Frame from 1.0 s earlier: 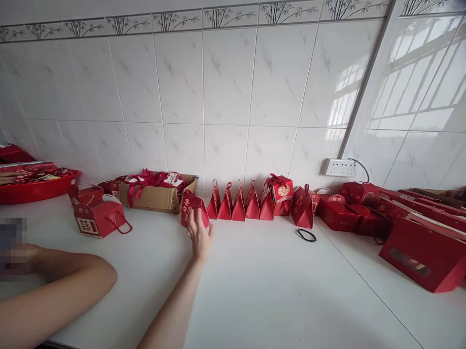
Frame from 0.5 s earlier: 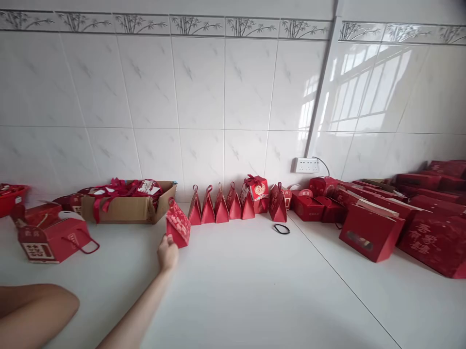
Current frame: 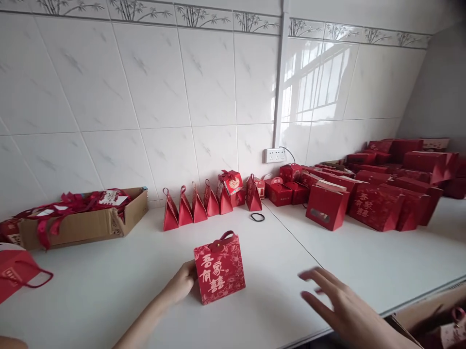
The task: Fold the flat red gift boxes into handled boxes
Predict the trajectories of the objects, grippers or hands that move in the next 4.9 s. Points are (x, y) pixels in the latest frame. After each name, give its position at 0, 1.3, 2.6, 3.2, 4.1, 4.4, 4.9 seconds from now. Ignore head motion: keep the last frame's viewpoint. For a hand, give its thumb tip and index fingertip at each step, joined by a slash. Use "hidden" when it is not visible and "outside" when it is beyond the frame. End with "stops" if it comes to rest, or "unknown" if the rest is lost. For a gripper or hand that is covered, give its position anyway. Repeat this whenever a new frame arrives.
right hand: (304, 289)/(299, 280) (230, 245)/(232, 250) (227, 251)/(232, 255) (229, 248)/(233, 251) (230, 247)/(233, 248) (229, 248)/(230, 250) (232, 238)/(234, 241)

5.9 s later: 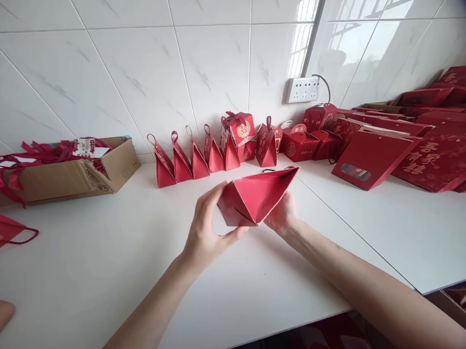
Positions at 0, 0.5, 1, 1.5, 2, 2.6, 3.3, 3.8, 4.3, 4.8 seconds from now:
red floral gift box with loop handle: (255, 197) (267, 202) (268, 202) (232, 185) (244, 196) (261, 185) (263, 248) (243, 222) (237, 234) (239, 236)
left hand: (245, 223)/(226, 183) (256, 236)/(235, 191) (254, 234)/(235, 193) (195, 185)/(219, 184) (225, 199)/(236, 198) (230, 205)/(232, 194) (244, 217)/(243, 229) (235, 213)/(230, 218) (222, 214)/(225, 212) (225, 223)/(242, 211)
right hand: (268, 182)/(265, 181) (272, 177)/(269, 190) (270, 174)/(262, 186) (261, 179)/(255, 179) (273, 179)/(275, 179) (297, 170)/(294, 167) (278, 189)/(285, 202) (266, 178)/(256, 194) (250, 219)/(247, 221) (247, 224)/(247, 217)

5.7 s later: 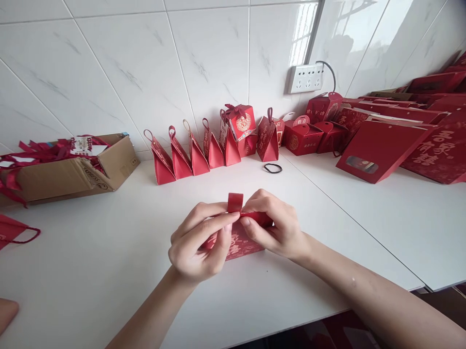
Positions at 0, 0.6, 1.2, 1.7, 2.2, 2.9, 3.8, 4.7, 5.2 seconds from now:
left hand: (224, 219)/(242, 216) (225, 218)/(236, 219) (223, 219)/(238, 212) (222, 218)/(239, 213) (231, 224)/(236, 223) (221, 218)/(228, 220) (222, 212)/(238, 206) (223, 210)/(236, 202) (226, 206)/(227, 188)
right hand: (244, 218)/(243, 221) (244, 218)/(243, 220) (244, 217)/(244, 221) (242, 216)/(247, 221) (240, 224)/(246, 217) (261, 203)/(260, 213) (245, 211)/(248, 213) (243, 210)/(248, 204) (241, 202)/(252, 200)

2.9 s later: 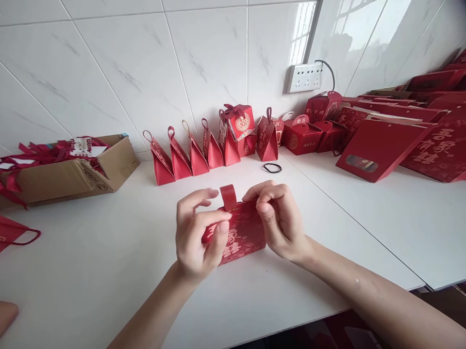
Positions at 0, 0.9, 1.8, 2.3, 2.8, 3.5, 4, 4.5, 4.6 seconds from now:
red floral gift box with loop handle: (237, 232) (237, 234) (236, 233) (237, 231) (253, 180) (250, 176) (237, 187) (251, 204) (261, 206)
left hand: (220, 218)/(227, 220) (221, 212)/(236, 207) (222, 210)/(235, 202) (225, 207)/(226, 189) (240, 207)/(234, 191) (237, 213)/(212, 180) (212, 186)/(215, 192) (223, 209)/(221, 197) (223, 221)/(228, 196)
right hand: (259, 203)/(258, 213) (244, 211)/(247, 213) (242, 210)/(247, 204) (240, 203)/(251, 200) (287, 157)/(287, 161) (281, 158)/(276, 169) (262, 180)/(273, 184) (263, 170)/(263, 185) (266, 167)/(262, 182)

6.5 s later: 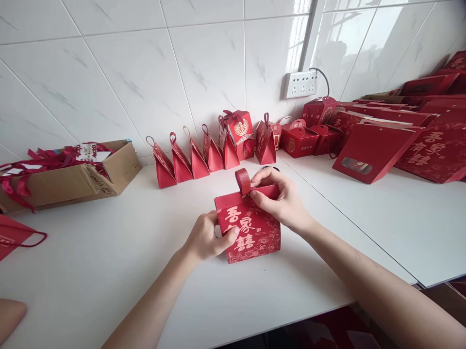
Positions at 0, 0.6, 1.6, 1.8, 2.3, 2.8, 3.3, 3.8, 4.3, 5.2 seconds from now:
red floral gift box with loop handle: (249, 224) (249, 224) (250, 225) (250, 225) (250, 225) (250, 225) (244, 234) (242, 236) stops
left hand: (238, 228)/(229, 235) (236, 228)/(225, 236) (238, 231)/(229, 237) (237, 230)/(229, 236) (237, 231)/(230, 236) (236, 231)/(229, 237) (230, 217)/(239, 208) stops
right hand: (249, 193)/(255, 187) (249, 195)/(254, 189) (246, 196)/(260, 192) (247, 196)/(259, 191) (245, 196)/(258, 192) (249, 193)/(256, 193) (241, 210)/(250, 210) (246, 214)/(248, 211) (245, 213)/(249, 212) (245, 216)/(249, 216)

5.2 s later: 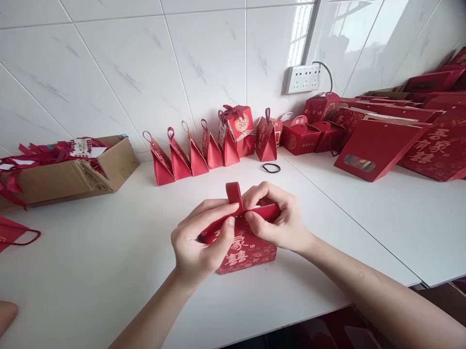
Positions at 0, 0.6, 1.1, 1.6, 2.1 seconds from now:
red floral gift box with loop handle: (243, 239) (243, 239) (243, 239) (243, 238) (258, 193)
left hand: (228, 217)/(242, 206) (229, 217)/(241, 206) (230, 216)/(243, 206) (230, 215)/(235, 195) (243, 214)/(223, 187)
right hand: (247, 215)/(251, 215) (248, 216)/(252, 215) (246, 217)/(252, 215) (245, 212)/(251, 210) (282, 159)/(282, 166)

